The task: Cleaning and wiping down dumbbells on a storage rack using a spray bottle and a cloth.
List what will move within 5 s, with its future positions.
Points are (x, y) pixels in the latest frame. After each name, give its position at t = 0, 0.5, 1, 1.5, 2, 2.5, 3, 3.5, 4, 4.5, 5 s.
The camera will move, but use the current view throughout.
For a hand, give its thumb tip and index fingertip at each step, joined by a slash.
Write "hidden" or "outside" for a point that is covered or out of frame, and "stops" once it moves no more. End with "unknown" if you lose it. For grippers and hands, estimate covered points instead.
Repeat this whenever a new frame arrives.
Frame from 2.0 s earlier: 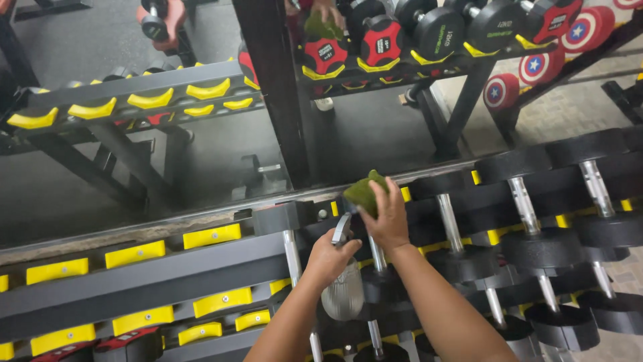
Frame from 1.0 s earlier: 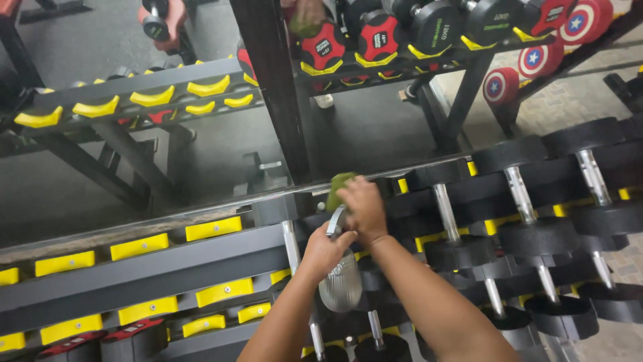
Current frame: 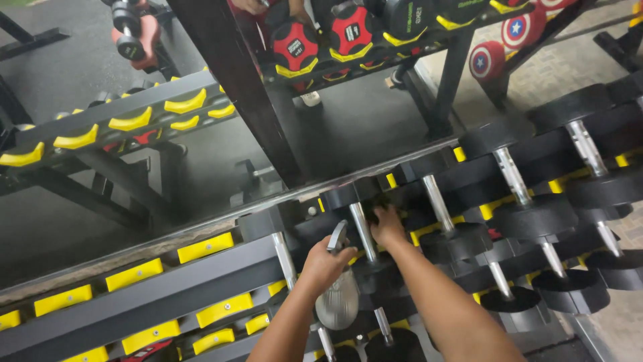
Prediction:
clear ribbed spray bottle: (337, 292) (333, 284) (326, 283) (302, 309) outside outside outside outside outside outside outside
green cloth: (381, 209) (398, 199) (351, 230) (362, 220) (313, 231) (313, 242) (331, 287) (322, 262) (333, 280) stops
left hand: (355, 250)/(347, 246) (351, 245)/(344, 244) (338, 243)/(333, 242) (307, 265)/(305, 261) (264, 315)/(265, 310) (253, 340)/(255, 332) (277, 346)/(277, 339) (303, 359)/(299, 353) (326, 346)/(318, 342) (321, 344)/(312, 342) (304, 360)/(299, 353)
right hand: (373, 223)/(376, 208) (409, 207)/(412, 201) (372, 225)/(369, 224) (331, 241)/(341, 218) (311, 255)/(307, 245) (314, 257)/(312, 249) (352, 279)/(340, 264) (317, 277)/(328, 263) (342, 274)/(333, 273) (345, 277)/(329, 274) (339, 287)/(341, 279)

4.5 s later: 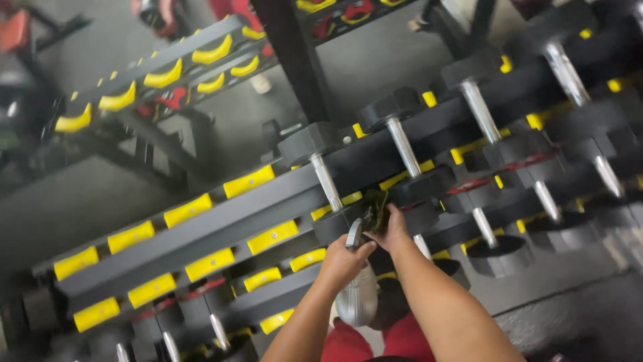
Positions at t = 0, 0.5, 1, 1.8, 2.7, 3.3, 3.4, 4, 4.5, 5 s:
clear ribbed spray bottle: (356, 288) (327, 289) (308, 288) (297, 291) (273, 298) (300, 299) (299, 299) (285, 304) (303, 296) (310, 293)
green cloth: (376, 209) (381, 206) (378, 204) (373, 202) (312, 231) (359, 238) (368, 231) (322, 241) (399, 237) (357, 237)
left hand: (374, 246)/(364, 248) (359, 259)/(352, 256) (337, 264)/(328, 226) (324, 266)/(325, 259) (299, 268)/(301, 264) (332, 275)/(331, 270) (328, 277)/(329, 269) (312, 276)/(314, 272) (332, 273)/(331, 267) (344, 272)/(340, 264)
right hand: (388, 203)/(371, 202) (383, 210)/(385, 203) (379, 212)/(389, 201) (376, 206)/(375, 201) (299, 259)/(298, 253) (355, 237)/(363, 231) (367, 225)/(375, 221) (333, 231)/(325, 232) (405, 237)/(394, 231) (371, 229)/(359, 227)

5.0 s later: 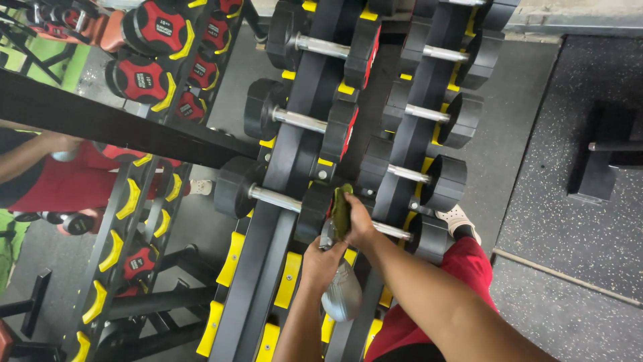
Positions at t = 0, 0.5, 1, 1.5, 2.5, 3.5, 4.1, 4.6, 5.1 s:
clear ribbed spray bottle: (339, 283) (330, 295) (325, 316) (330, 306) (341, 296) (350, 292) (350, 302) (321, 297) (293, 302)
green cloth: (341, 210) (346, 194) (339, 244) (259, 235) (299, 254) (300, 243) (293, 252) (277, 191) (286, 211)
left hand: (345, 241)/(340, 240) (333, 256)/(330, 253) (321, 278)/(319, 275) (308, 274)/(307, 270) (310, 274)/(310, 268) (318, 272)/(317, 269) (319, 278)/(317, 274) (299, 261)/(302, 258) (278, 265)/(283, 262)
right hand: (345, 194)/(334, 202) (342, 192)/(339, 192) (343, 231)/(334, 233) (282, 240)/(261, 227) (317, 238)/(306, 250) (323, 227)/(301, 246) (318, 242)/(295, 255) (280, 194)/(268, 175) (299, 219)/(294, 208)

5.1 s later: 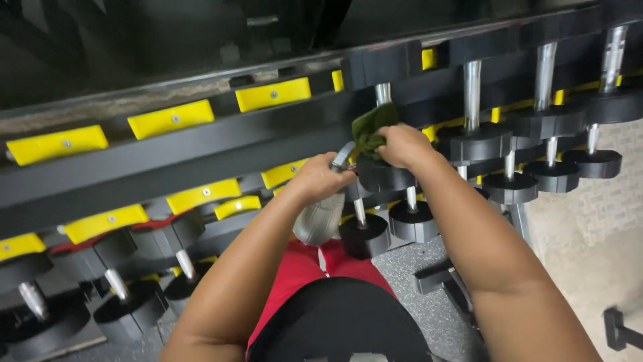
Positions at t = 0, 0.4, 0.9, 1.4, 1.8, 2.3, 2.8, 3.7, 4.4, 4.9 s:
clear ribbed spray bottle: (320, 209) (331, 175) (363, 139) (368, 129) (377, 127) (350, 148) (336, 148) (291, 165) (282, 168) (312, 130)
green cloth: (373, 131) (379, 124) (448, 52) (412, 64) (413, 62) (426, 41) (426, 43) (375, 55) (327, 59) (392, 30)
left hand: (352, 176)/(343, 170) (367, 142)/(358, 137) (405, 102)/(388, 101) (411, 93)/(392, 90) (420, 88)/(402, 84) (392, 117)/(374, 112) (378, 110)/(362, 104) (317, 122)/(308, 120) (308, 124)/(297, 123) (346, 86)/(335, 84)
right hand: (379, 152)/(378, 136) (384, 149)/(380, 132) (431, 68)/(450, 51) (431, 53)/(419, 51) (435, 53)/(417, 50) (407, 63)/(420, 45) (408, 60)/(423, 47) (371, 105)/(361, 67) (338, 90)/(331, 86) (412, 42)/(398, 12)

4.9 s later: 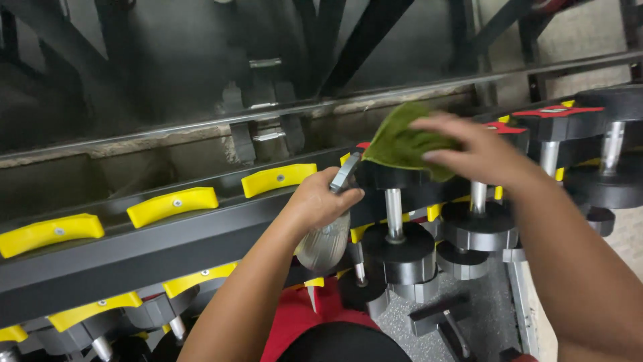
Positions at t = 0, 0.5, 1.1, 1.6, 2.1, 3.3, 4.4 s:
clear ribbed spray bottle: (323, 234) (331, 228) (369, 258) (384, 249) (391, 237) (352, 274) (261, 317)
green cloth: (408, 141) (383, 138) (455, 178) (417, 170) (435, 185) (420, 174) (307, 198)
left hand: (361, 195)/(347, 184) (364, 188)/(351, 180) (415, 232)/(403, 219) (424, 221)/(410, 218) (432, 210)/(416, 205) (395, 241)/(375, 232) (295, 270)/(283, 261)
right hand: (428, 156)/(416, 126) (375, 135)/(369, 129) (465, 192)/(477, 175) (413, 183)/(437, 161) (429, 206)/(439, 188) (408, 176)/(422, 165) (289, 237)/(285, 224)

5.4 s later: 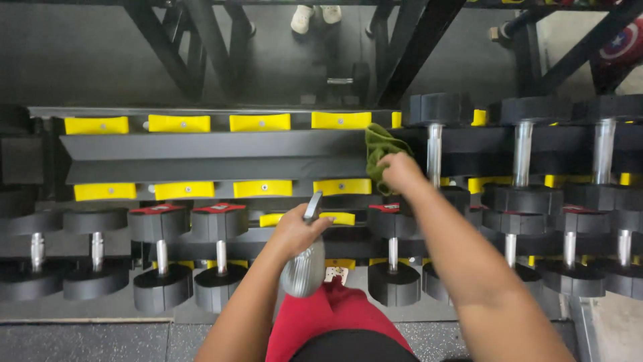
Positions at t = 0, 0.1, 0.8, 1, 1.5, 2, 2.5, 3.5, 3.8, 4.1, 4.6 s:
clear ribbed spray bottle: (303, 260) (303, 260) (233, 229) (211, 213) (252, 207) (261, 208) (228, 233) (259, 261) (261, 227) (247, 209) (169, 237)
green cloth: (383, 156) (379, 154) (289, 147) (249, 144) (393, 154) (397, 151) (244, 163) (256, 167) (361, 159) (338, 152) (144, 155)
left hand: (330, 220)/(315, 215) (331, 220)/(317, 214) (259, 189)/(254, 188) (241, 174)/(236, 176) (282, 177)/(275, 178) (285, 176)/(276, 180) (242, 191)/(226, 180) (264, 214)/(253, 216) (266, 186)/(259, 189) (251, 172)/(248, 172) (166, 194)/(170, 196)
right hand: (387, 169)/(379, 162) (394, 165)/(383, 156) (265, 166)/(271, 156) (247, 167)/(246, 159) (386, 162)/(403, 150) (387, 157)/(411, 145) (245, 180)/(241, 167) (264, 189)/(252, 176) (367, 177)/(362, 160) (339, 173)/(334, 157) (158, 166)/(147, 167)

